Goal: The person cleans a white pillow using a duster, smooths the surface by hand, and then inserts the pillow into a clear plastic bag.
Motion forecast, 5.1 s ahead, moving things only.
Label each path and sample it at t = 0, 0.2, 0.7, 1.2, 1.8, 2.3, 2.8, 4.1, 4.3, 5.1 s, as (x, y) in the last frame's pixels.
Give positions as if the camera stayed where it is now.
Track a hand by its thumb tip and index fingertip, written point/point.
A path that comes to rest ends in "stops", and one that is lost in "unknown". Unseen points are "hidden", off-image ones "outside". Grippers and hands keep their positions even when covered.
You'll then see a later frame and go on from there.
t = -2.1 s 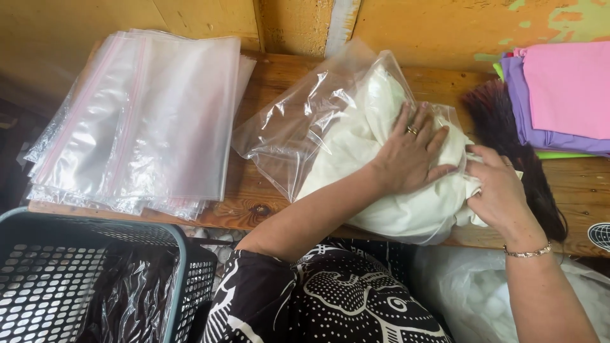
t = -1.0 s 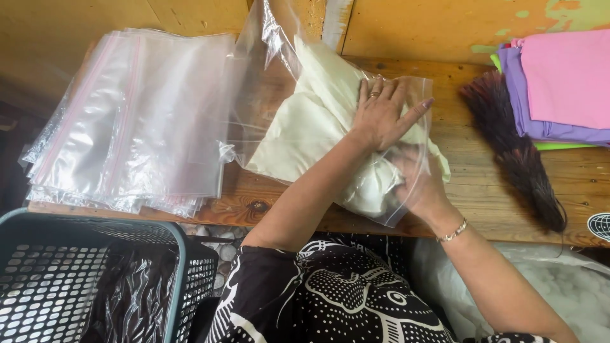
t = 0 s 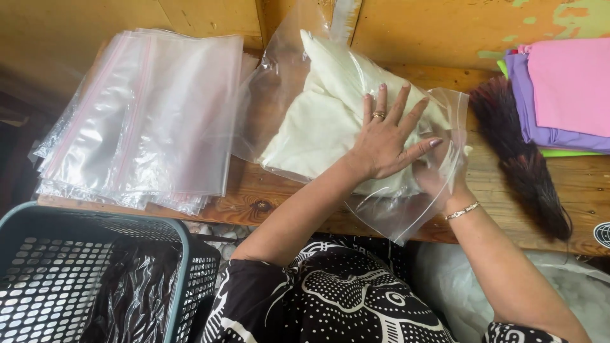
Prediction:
white pillow: (348, 129) (334, 128) (370, 171) (356, 161) (383, 181) (366, 169) (352, 157) (350, 139) (351, 140) (344, 149)
clear plastic zip bag: (351, 129) (344, 131) (365, 162) (361, 159) (374, 174) (371, 169) (370, 164) (364, 157) (364, 158) (365, 163)
left hand: (439, 142)/(428, 100) (429, 139)/(415, 106) (388, 131)/(372, 90) (404, 143)/(390, 100) (403, 163)/(392, 110) (414, 150)/(405, 99) (392, 137)/(386, 101) (405, 144)/(383, 104) (411, 146)/(394, 105) (378, 146)/(362, 101)
right hand: (406, 153)/(420, 124) (367, 188)/(379, 158) (436, 206)/(429, 154) (437, 168)/(426, 133) (456, 166)/(464, 147) (430, 154)/(432, 138) (420, 132)/(422, 127) (377, 189)/(379, 161) (358, 216)/(367, 193) (406, 179)/(431, 135)

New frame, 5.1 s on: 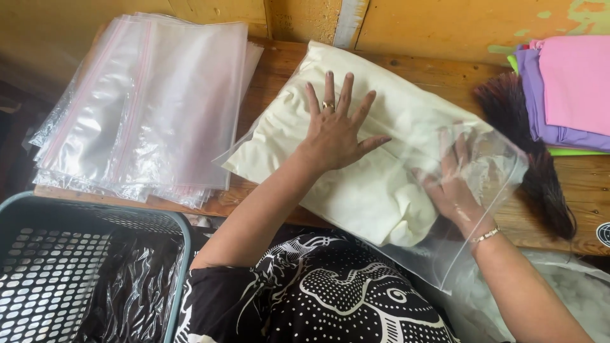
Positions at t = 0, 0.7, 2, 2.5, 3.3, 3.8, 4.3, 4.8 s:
white pillow: (353, 143) (354, 138) (361, 138) (359, 139) (358, 134) (360, 139) (380, 147) (379, 152)
clear plastic zip bag: (374, 157) (378, 146) (375, 146) (374, 144) (374, 142) (378, 146) (399, 149) (390, 153)
left hand: (390, 140)/(373, 93) (392, 144)/(381, 104) (396, 145)/(382, 100) (395, 144)/(382, 99) (397, 141)/(382, 97) (401, 136)/(383, 92) (407, 112)/(388, 76) (376, 121)/(365, 91)
right hand: (414, 175)/(442, 130) (429, 171)/(415, 139) (417, 218)/(423, 212) (432, 233)/(421, 232) (426, 213)/(434, 215) (505, 187)/(461, 194) unknown

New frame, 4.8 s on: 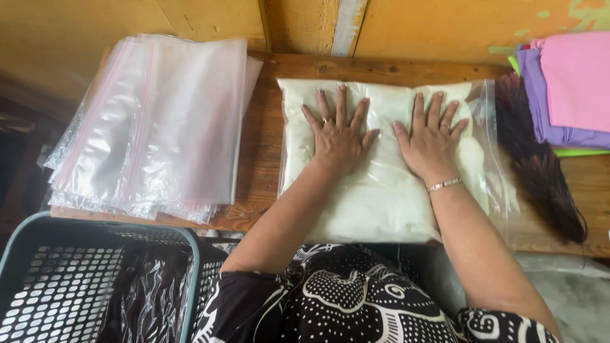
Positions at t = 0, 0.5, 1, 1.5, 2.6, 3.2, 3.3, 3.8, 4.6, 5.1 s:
white pillow: (381, 160) (385, 154) (384, 156) (384, 152) (388, 149) (388, 149) (391, 153) (394, 140) (396, 144) (392, 152)
clear plastic zip bag: (393, 160) (392, 155) (392, 156) (393, 152) (399, 150) (400, 151) (403, 154) (404, 141) (406, 146) (396, 152)
left hand: (377, 130)/(364, 100) (375, 118)/(362, 91) (376, 116)/(363, 90) (369, 110)/(361, 74) (373, 106)/(369, 90) (363, 158)/(352, 129) (361, 171)/(350, 139) (362, 154)/(359, 123) (361, 169)/(360, 138) (397, 129)/(382, 98)
right hand: (394, 122)/(418, 97) (390, 108)/(414, 86) (389, 109)/(414, 87) (404, 96)/(426, 75) (367, 112)/(383, 87) (372, 174)/(384, 132) (365, 187)/(376, 147) (367, 161)/(375, 125) (370, 177)/(377, 139) (406, 157)/(430, 128)

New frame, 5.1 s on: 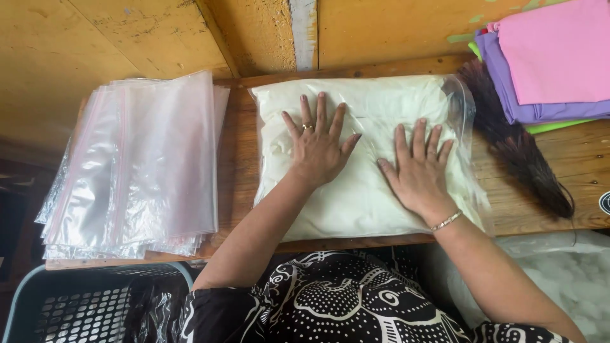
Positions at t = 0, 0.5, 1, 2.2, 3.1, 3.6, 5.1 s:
white pillow: (362, 157) (359, 153) (360, 157) (361, 163) (364, 162) (361, 159) (328, 169)
clear plastic zip bag: (367, 157) (364, 154) (365, 157) (368, 163) (371, 161) (372, 158) (333, 169)
left hand: (361, 135)/(344, 107) (356, 146)/(341, 114) (356, 155)/(343, 124) (348, 127)/(340, 100) (310, 105)/(305, 92) (326, 123)/(310, 100) (417, 137)/(408, 106)
right hand: (377, 160)/(397, 128) (371, 157)/(389, 124) (371, 167)/(386, 135) (357, 116)/(369, 93) (360, 103)/(386, 72) (335, 142)/(342, 108) (415, 148)/(413, 151)

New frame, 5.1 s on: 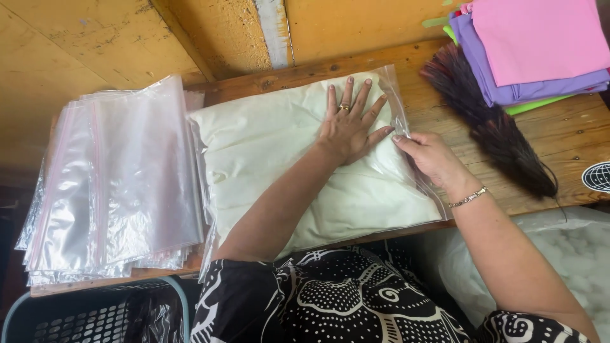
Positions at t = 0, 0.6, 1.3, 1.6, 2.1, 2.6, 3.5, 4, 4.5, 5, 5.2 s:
left hand: (394, 128)/(384, 97) (387, 129)/(382, 93) (392, 138)/(383, 99) (393, 135)/(381, 100) (394, 135)/(383, 99) (393, 136)/(381, 100) (394, 136)/(381, 101) (395, 132)/(382, 101) (394, 137)/(381, 103) stops
right hand: (395, 138)/(394, 141) (390, 114)/(379, 113) (402, 70)/(382, 75) (401, 138)/(406, 128) (424, 196)/(427, 186) (422, 189)/(427, 192) (416, 199)/(413, 190) (410, 147)/(409, 128) (407, 183)/(417, 160) (427, 185)/(439, 185) (423, 124)/(423, 121)

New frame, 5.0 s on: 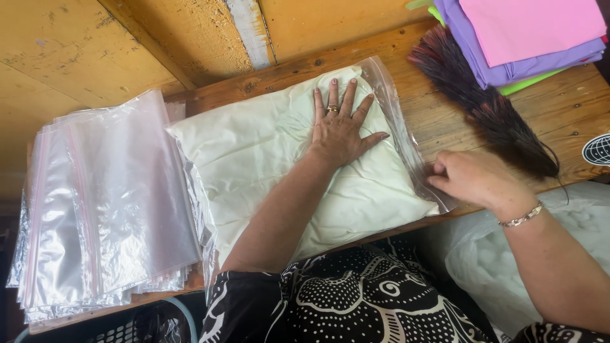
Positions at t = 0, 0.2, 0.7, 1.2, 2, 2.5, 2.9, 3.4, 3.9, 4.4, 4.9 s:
white pillow: (297, 167) (297, 169) (297, 172) (297, 170) (294, 178) (293, 182) (288, 183) stops
clear plastic zip bag: (304, 166) (304, 168) (304, 171) (303, 169) (299, 176) (298, 180) stops
left hand: (388, 134)/(372, 95) (389, 136)/(372, 95) (388, 143)/(375, 96) (389, 145)/(379, 94) (357, 74)/(352, 64) (350, 80)/(350, 74) (350, 80)/(350, 80) (354, 72)/(354, 71) (358, 70)/(356, 71) (363, 76)/(364, 75) (361, 84)/(363, 70)
right hand: (426, 177)/(439, 176) (417, 114)/(416, 111) (375, 83)/(382, 77) (371, 74)/(374, 69) (367, 84)/(370, 75) (363, 94)/(366, 85) (359, 94)/(362, 89) (367, 89)/(369, 86) (370, 92)/(372, 90) (367, 86)/(371, 80) (371, 83)/(373, 78)

